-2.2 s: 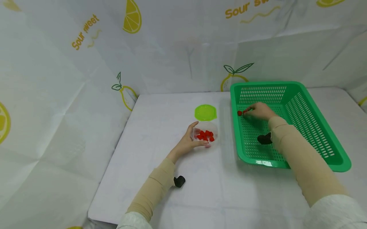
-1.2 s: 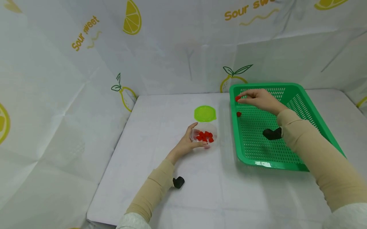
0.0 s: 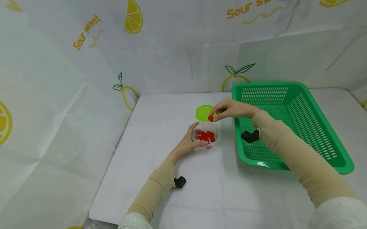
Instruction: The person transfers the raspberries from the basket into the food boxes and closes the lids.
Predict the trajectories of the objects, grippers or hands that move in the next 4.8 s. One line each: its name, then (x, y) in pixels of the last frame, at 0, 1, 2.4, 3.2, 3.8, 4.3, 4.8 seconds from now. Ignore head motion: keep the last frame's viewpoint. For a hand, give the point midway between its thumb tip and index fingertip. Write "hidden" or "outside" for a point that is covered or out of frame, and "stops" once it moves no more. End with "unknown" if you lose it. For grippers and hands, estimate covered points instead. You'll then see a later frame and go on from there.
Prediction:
red raspberry: (211, 118) (211, 133) hidden hidden hidden hidden hidden
right hand: (216, 118) (217, 132) (245, 98) (245, 111) (244, 115) (246, 114) (248, 111)

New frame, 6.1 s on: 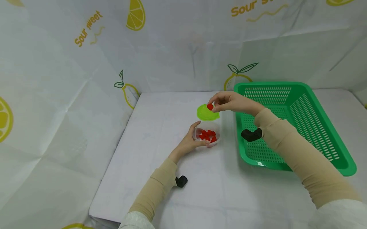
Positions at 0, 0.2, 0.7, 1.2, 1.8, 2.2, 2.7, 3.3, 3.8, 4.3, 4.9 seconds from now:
red raspberry: (210, 107) (205, 113) (203, 125) (202, 131) (202, 136) hidden hidden hidden hidden hidden hidden
left hand: (209, 131) (209, 132) (209, 132) (209, 133) (209, 132) (207, 130) (198, 119) (192, 106) (196, 103) (198, 105) (203, 106)
right hand: (216, 108) (211, 114) (208, 126) (207, 131) (208, 135) (207, 122) (219, 98) (222, 97) (223, 101) (222, 108) (222, 107)

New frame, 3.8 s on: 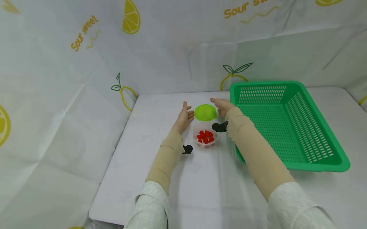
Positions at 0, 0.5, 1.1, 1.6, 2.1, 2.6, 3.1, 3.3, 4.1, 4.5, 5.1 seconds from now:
right hand: (219, 101) (218, 108) (218, 107) (218, 94) (221, 99) (229, 106) (230, 111) (231, 112) (228, 114) (221, 116) (224, 114)

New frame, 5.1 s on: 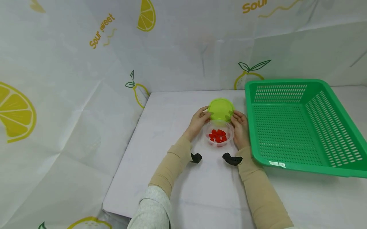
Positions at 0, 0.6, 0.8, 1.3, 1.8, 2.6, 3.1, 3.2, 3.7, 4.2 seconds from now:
lime green round lid: (221, 110) (219, 109) (221, 110) (219, 119) (218, 127) (217, 131) stops
left hand: (214, 109) (213, 109) (212, 111) (212, 115) (211, 122) (211, 126) stops
right hand: (238, 113) (240, 110) (241, 111) (237, 115) (236, 123) (231, 126) stops

